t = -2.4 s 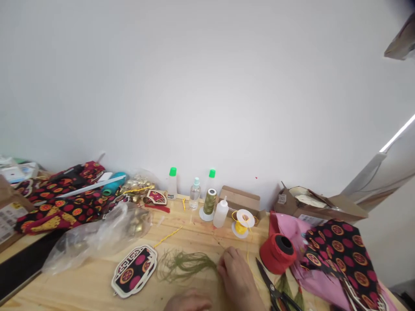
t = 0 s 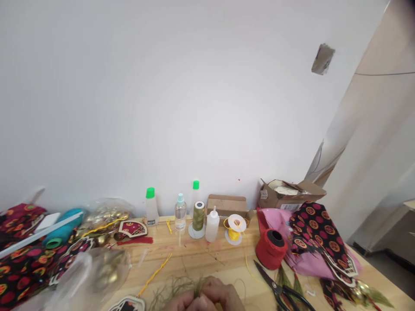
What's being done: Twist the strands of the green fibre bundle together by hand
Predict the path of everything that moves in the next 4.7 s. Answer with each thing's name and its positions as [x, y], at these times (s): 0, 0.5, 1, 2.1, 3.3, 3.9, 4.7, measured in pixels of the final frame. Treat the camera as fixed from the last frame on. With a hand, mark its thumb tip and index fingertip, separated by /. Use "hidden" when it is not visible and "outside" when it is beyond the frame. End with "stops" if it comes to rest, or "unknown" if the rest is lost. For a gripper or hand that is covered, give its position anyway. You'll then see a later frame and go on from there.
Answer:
green fibre bundle: hidden [210, 305] [210, 296] outside outside outside [126, 289]

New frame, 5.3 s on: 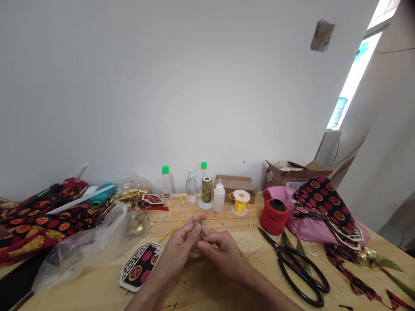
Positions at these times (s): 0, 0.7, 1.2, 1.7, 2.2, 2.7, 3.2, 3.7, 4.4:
green fibre bundle: [197, 235] [168, 227] [179, 232] [191, 237] [159, 228] [196, 239] [217, 241] [205, 238] [190, 238]
left hand: [202, 226]/[207, 239] [155, 213]/[157, 210] [174, 211]/[178, 216] [180, 213]/[179, 225] [149, 208]/[150, 212] [197, 221]/[202, 232] [165, 221]/[168, 222] [214, 233]/[221, 234] [175, 219]/[176, 221]
right hand: [197, 243]/[196, 259] [215, 258]/[222, 265] [209, 238]/[204, 225] [201, 240]/[194, 255] [229, 238]/[221, 238] [201, 234]/[196, 249] [212, 229]/[210, 238] [205, 231]/[205, 246] [204, 244]/[199, 255]

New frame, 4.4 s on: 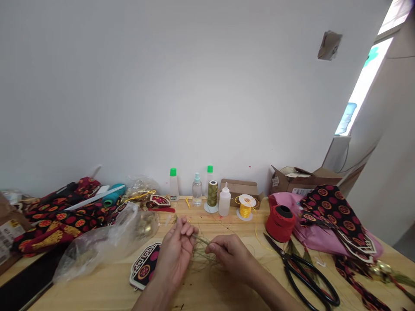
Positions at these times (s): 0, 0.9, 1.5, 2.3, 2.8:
green fibre bundle: [198, 239] [218, 250] [220, 241] [191, 244] [206, 245]
left hand: [183, 220]/[184, 222] [220, 245]/[221, 263] [219, 244]/[220, 263] [200, 223]/[205, 231] [212, 228]/[221, 240]
right hand: [211, 246]/[206, 257] [217, 237]/[209, 240] [229, 221]/[225, 229] [263, 209]/[263, 220] [212, 227]/[211, 243]

